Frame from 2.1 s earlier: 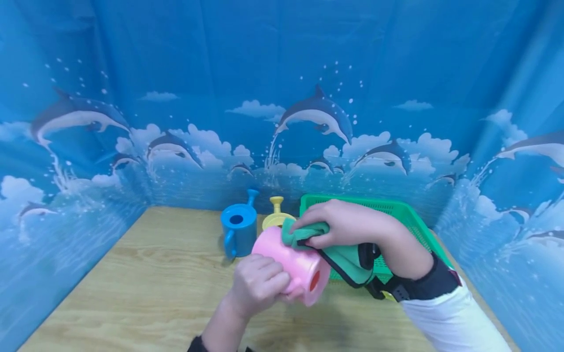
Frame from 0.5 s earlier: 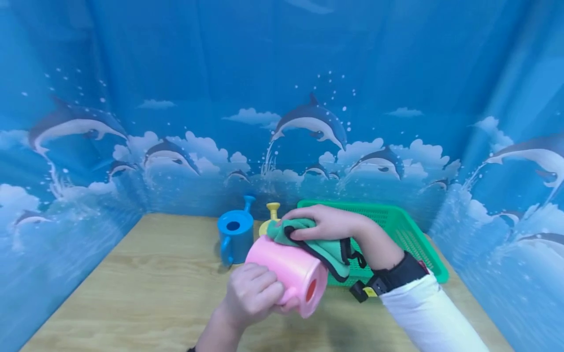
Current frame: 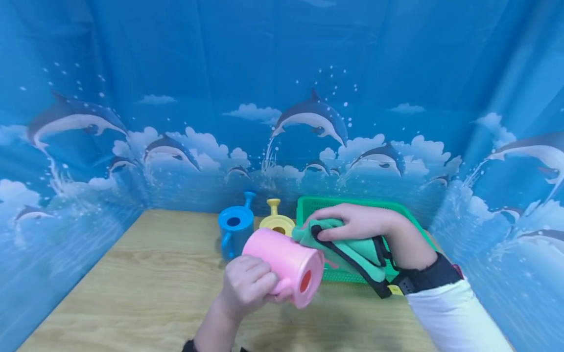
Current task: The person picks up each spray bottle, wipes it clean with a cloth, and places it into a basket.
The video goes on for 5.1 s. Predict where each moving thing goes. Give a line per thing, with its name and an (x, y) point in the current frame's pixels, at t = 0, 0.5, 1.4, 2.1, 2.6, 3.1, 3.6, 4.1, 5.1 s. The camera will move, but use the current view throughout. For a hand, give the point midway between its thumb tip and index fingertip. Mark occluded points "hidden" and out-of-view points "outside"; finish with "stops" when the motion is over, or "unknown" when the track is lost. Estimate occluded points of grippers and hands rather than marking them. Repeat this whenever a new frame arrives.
pink watering can: (284, 265) (281, 265) (281, 269) (285, 270) (279, 267) (275, 266) (272, 265) (274, 266) (271, 261)
green cloth with black trim: (349, 251) (340, 248) (308, 239) (316, 242) (340, 251) (332, 253) (325, 255) (330, 251) (329, 244)
left hand: (276, 286) (276, 289) (275, 299) (280, 299) (270, 292) (267, 292) (264, 289) (262, 290) (261, 280)
right hand: (306, 234) (299, 229) (275, 218) (284, 220) (301, 228) (294, 232) (286, 234) (290, 233) (297, 221)

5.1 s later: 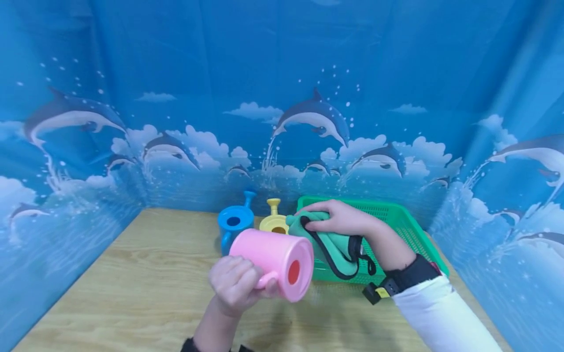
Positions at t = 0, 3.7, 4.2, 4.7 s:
pink watering can: (273, 262) (336, 231) (331, 233) (333, 238)
green cloth with black trim: (330, 244) (401, 273) stops
left hand: (263, 282) (327, 228) (332, 236) (338, 249)
right hand: (299, 222) (402, 243) unknown

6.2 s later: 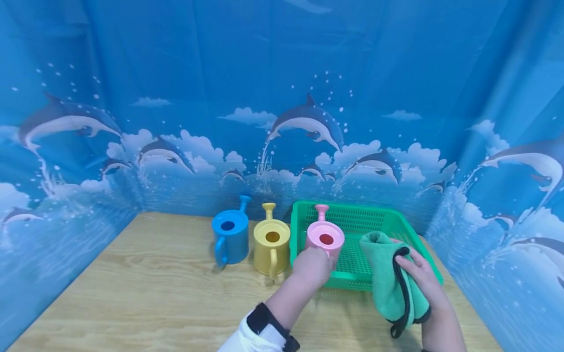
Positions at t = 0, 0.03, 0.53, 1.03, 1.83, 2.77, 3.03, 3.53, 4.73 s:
left hand: (326, 264) (326, 263) (319, 244) (277, 225) (209, 226) (208, 232) (213, 235) (218, 240) (208, 233)

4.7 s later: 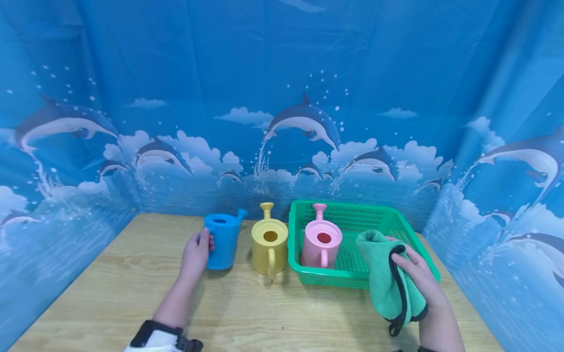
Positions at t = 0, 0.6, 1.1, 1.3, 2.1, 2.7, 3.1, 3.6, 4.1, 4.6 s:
blue watering can: (221, 241) (211, 233) (223, 234) (231, 233) (271, 254) (289, 268) (293, 272) (294, 268) (293, 262) (288, 258)
green cloth with black trim: (389, 277) (388, 277) (388, 276) (390, 276) (387, 270) (363, 263) (340, 267) (316, 277) (304, 286) (295, 298)
left hand: (206, 233) (188, 231) (192, 231) (201, 232) (240, 244) (262, 254) (266, 257) (278, 268) (274, 265) (264, 257)
right hand: (389, 246) (389, 247) (390, 247) (391, 246) (392, 238) (371, 246) (338, 269) (303, 294) (290, 301) (280, 314)

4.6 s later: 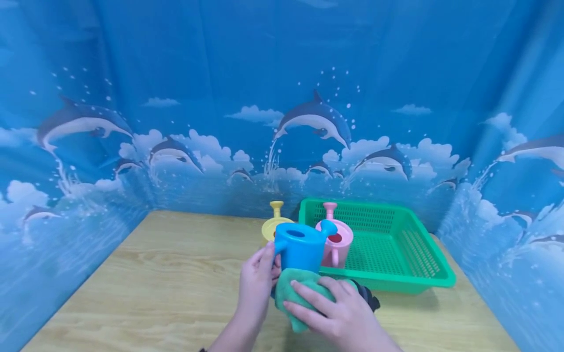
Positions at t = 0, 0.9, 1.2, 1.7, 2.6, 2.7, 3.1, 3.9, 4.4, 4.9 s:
blue watering can: (300, 256) (300, 259) (297, 264) (290, 255) (295, 262) (297, 264) (292, 260) (293, 257) (296, 264) (288, 256)
green cloth with black trim: (307, 296) (315, 285) (327, 270) (310, 287) (322, 273) (327, 268) (318, 277) (317, 286) (330, 275) (318, 294)
left hand: (275, 255) (272, 259) (272, 259) (258, 250) (265, 253) (267, 253) (261, 252) (257, 250) (261, 252) (247, 246)
right hand: (292, 312) (304, 298) (314, 286) (299, 303) (315, 283) (323, 276) (309, 290) (306, 301) (325, 283) (308, 309)

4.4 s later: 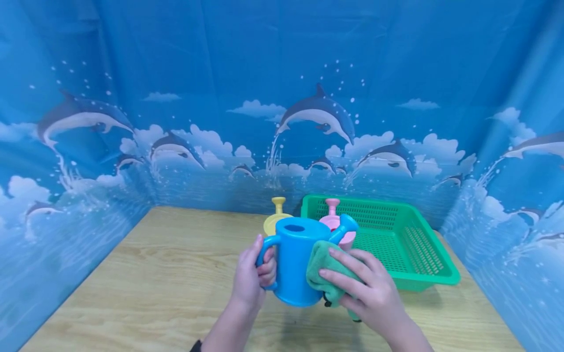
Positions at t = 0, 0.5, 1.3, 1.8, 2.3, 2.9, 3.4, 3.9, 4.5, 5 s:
blue watering can: (299, 261) (291, 252) (302, 265) (295, 257) (298, 262) (302, 268) (297, 260) (301, 263) (302, 261) (292, 253)
green cloth with black trim: (333, 272) (321, 291) (341, 268) (320, 289) (326, 290) (341, 275) (329, 297) (341, 288) (345, 273) (339, 294)
left hand: (263, 248) (249, 242) (265, 248) (254, 243) (259, 245) (262, 248) (252, 242) (258, 245) (255, 246) (245, 242)
right hand: (328, 280) (311, 307) (337, 270) (311, 309) (322, 299) (337, 280) (327, 305) (339, 291) (342, 271) (335, 297)

